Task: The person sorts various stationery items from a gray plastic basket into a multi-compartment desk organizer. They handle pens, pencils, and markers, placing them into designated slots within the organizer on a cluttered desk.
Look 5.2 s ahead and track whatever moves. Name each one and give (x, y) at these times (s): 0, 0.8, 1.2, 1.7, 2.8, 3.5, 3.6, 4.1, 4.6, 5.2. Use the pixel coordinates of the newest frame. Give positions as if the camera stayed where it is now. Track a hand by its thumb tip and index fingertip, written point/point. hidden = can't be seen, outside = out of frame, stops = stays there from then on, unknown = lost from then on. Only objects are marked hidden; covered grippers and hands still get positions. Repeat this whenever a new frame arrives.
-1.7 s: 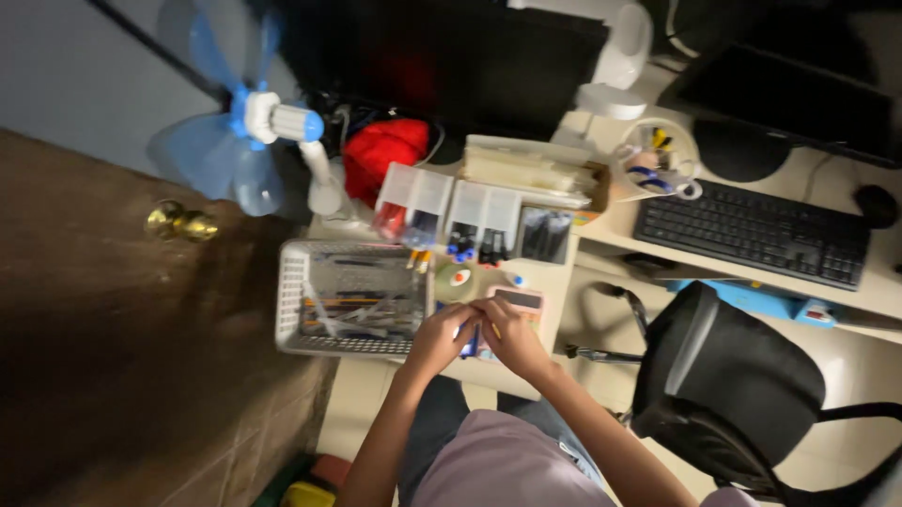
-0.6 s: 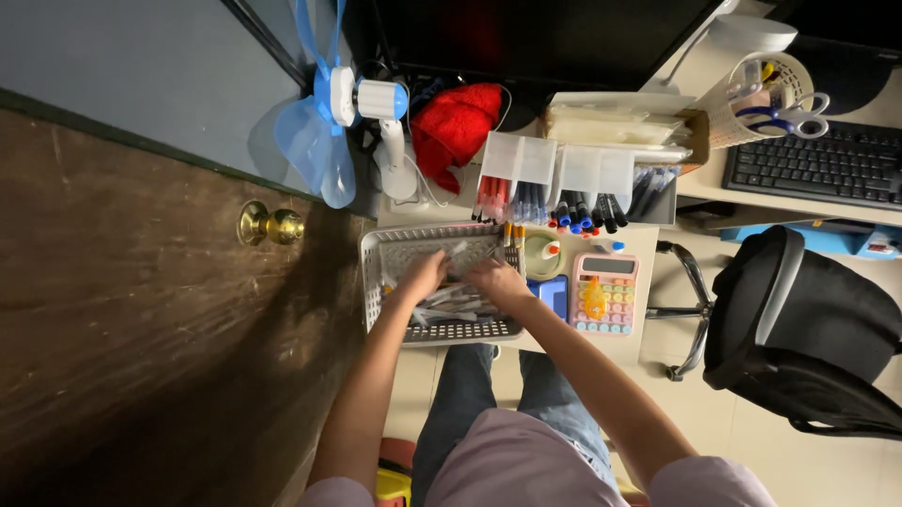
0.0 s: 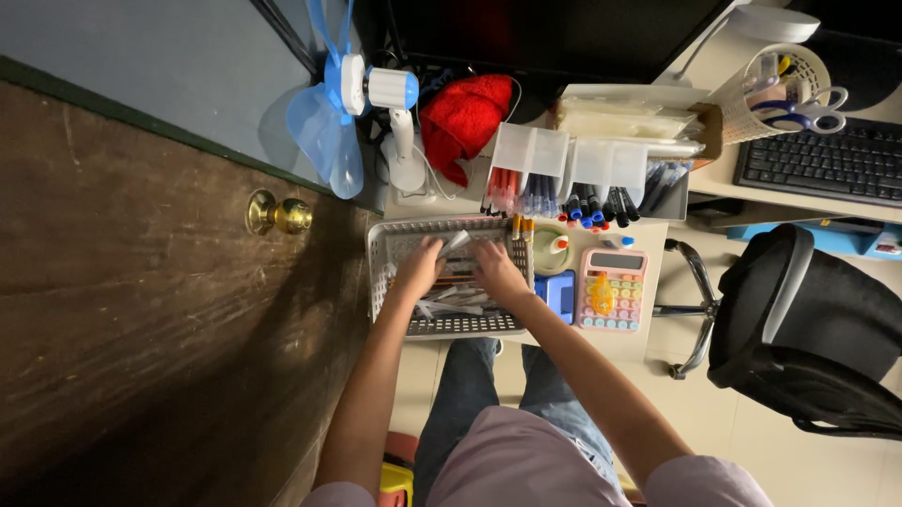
bunch of gray-capped pens: (452, 251) (461, 264) (459, 264) (456, 269) (638, 256) (669, 187) (666, 186) (656, 186) stops
left hand: (443, 260)/(440, 246) (445, 279)/(444, 260) (437, 281)/(439, 258) (441, 275)/(436, 266) (637, 291)/(639, 263) (686, 203)/(684, 170) (684, 203)/(682, 186) (675, 204)/(668, 192) (680, 195)/(668, 170) (678, 208)/(684, 168)
right hand: (475, 271)/(472, 244) (491, 293)/(483, 279) (494, 276)/(487, 262) (483, 272)/(478, 267) (647, 263)/(631, 249) (691, 194)/(696, 181) (696, 192)/(708, 173) (696, 200)/(713, 171) (705, 200)/(706, 182) (698, 210)/(697, 181)

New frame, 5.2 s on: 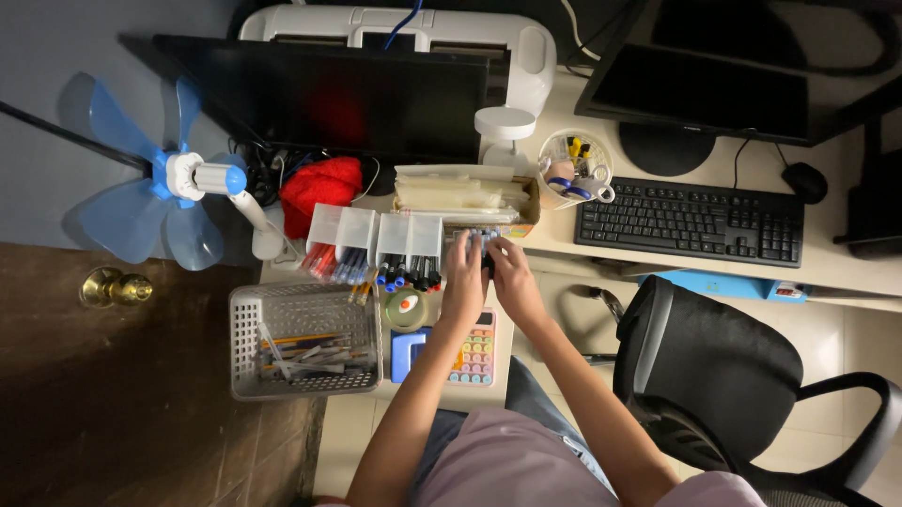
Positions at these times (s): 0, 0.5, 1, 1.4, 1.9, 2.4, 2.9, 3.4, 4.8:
bunch of white pens: hidden hidden hidden (302, 353) (302, 353) (288, 352) (290, 352) (271, 343) (235, 340)
left hand: (483, 269)/(479, 235) (482, 263)/(471, 227) (482, 268)/(471, 229) (430, 328)/(432, 305) (322, 368)/(311, 333) (304, 359)/(295, 336) (300, 357)/(293, 336) (296, 338)/(295, 326) (289, 316)/(304, 321)
right hand: (497, 271)/(489, 246) (493, 272)/(486, 233) (496, 273)/(501, 235) (448, 330)/(438, 317) (347, 358)/(351, 332) (346, 335)/(350, 320) (358, 330)/(355, 311) (308, 339)/(315, 316) (285, 367)/(260, 350)

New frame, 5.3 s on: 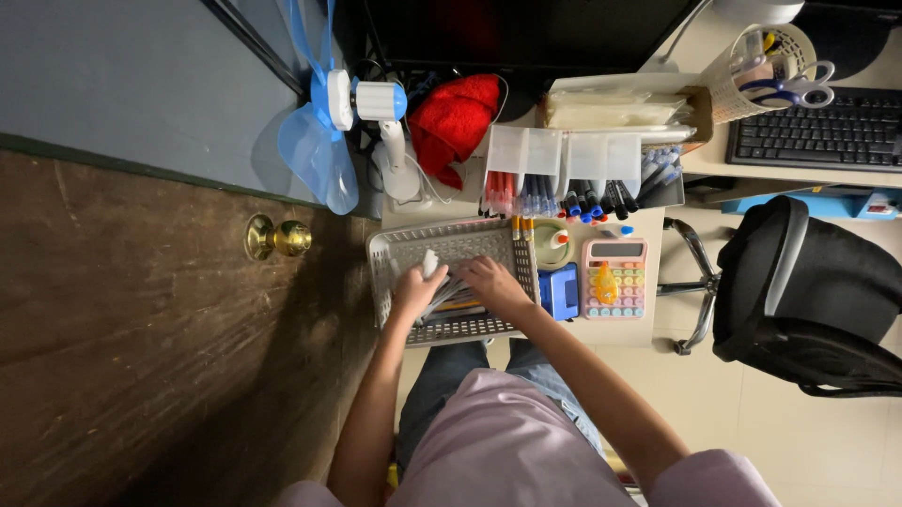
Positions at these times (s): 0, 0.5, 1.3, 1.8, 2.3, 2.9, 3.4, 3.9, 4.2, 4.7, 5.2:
bunch of white pens: (431, 273) (440, 278) (457, 272) (475, 282) (580, 302) (677, 160) (685, 167) (678, 161) (681, 164) hidden hidden
left hand: (446, 269)/(435, 270) (438, 287)/(432, 269) (465, 263)/(462, 254) (492, 292)/(488, 256) (581, 288)/(585, 277) (700, 156)/(682, 159) (686, 175)/(686, 157) (674, 211)/(679, 176) (673, 209)/(678, 161) (638, 201)/(666, 137) (665, 217)/(670, 155)
right hand: (471, 289)/(457, 269) (471, 291)/(459, 277) (471, 276)/(469, 255) (491, 274)/(485, 249) (593, 269)/(577, 261) (710, 229)/(712, 196) (698, 212)/(698, 186) (687, 190)/(685, 169) (689, 200)/(701, 153) (667, 209)/(684, 136) (692, 224)/(715, 160)

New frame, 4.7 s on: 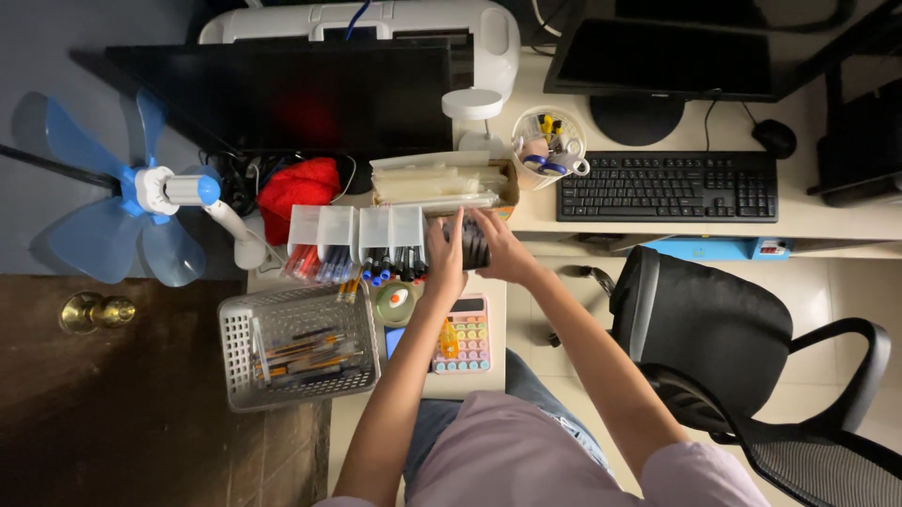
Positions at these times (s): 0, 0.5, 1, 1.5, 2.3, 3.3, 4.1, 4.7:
square gray pen holder: (467, 241) (472, 248) (480, 266) (489, 257) (484, 260) (482, 255) (474, 252) (472, 248)
left hand: (458, 264)/(459, 210) (470, 281)/(448, 229) (486, 291)/(465, 241) (478, 279)/(460, 236) (478, 297)/(457, 240) (482, 291)/(462, 237) (483, 282)/(474, 244) (485, 272)/(476, 243)
right hand: (476, 272)/(472, 208) (486, 288)/(480, 233) (492, 262)/(489, 230) (468, 276)/(467, 252) (458, 310)/(456, 272) (487, 268)/(484, 253) (486, 270)/(477, 251) (486, 267)/(484, 245)

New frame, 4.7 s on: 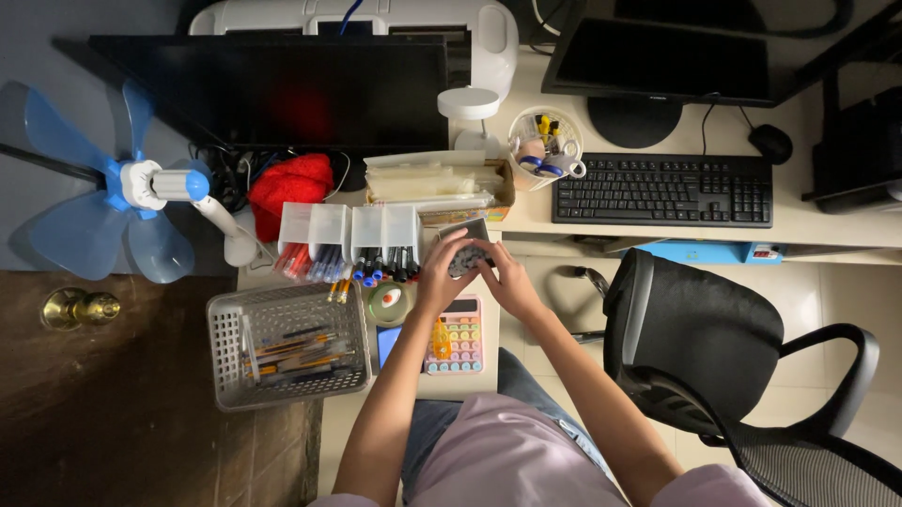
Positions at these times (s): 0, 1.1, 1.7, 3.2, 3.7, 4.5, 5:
bunch of white and clear pens: hidden hidden (282, 357) (290, 349) (302, 364) (297, 353) (282, 345)
yellow pencil: hidden hidden hidden (310, 339) (279, 339) (247, 348) (247, 348)
left hand: (477, 269)/(469, 239) (479, 271)/(466, 232) (430, 325)/(430, 315) (300, 338)/(301, 331) (313, 356)/(310, 343) (326, 345)/(323, 326) (318, 340)/(328, 330)
right hand: (479, 263)/(477, 242) (486, 264)/(477, 250) (474, 276)/(462, 257) (327, 358)/(323, 340) (341, 363)/(336, 348) (328, 351)/(338, 342) (323, 333)/(328, 322)

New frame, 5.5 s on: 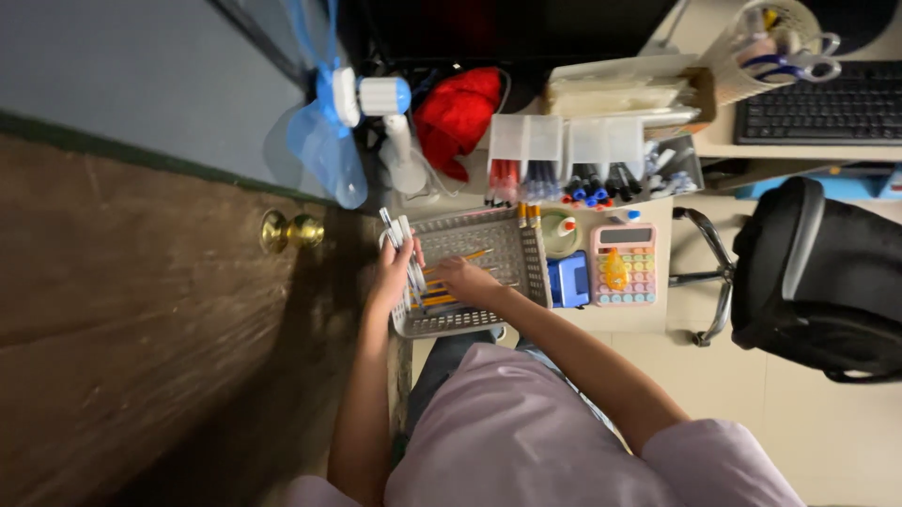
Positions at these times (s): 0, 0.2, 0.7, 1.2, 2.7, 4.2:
bunch of white and clear pens: (404, 253) (388, 267) (396, 287) (438, 274) (508, 256) (814, 128)
left hand: (410, 239)/(414, 233) (400, 248)/(399, 251) (405, 262)/(412, 278) (454, 260)/(443, 269) (500, 270)/(500, 245) (678, 197)/(680, 120)
right hand: (445, 284)/(431, 277) (429, 288)/(407, 278) (445, 280)/(435, 273) (472, 276)/(459, 264) (513, 269)/(513, 228) (739, 155)/(728, 153)

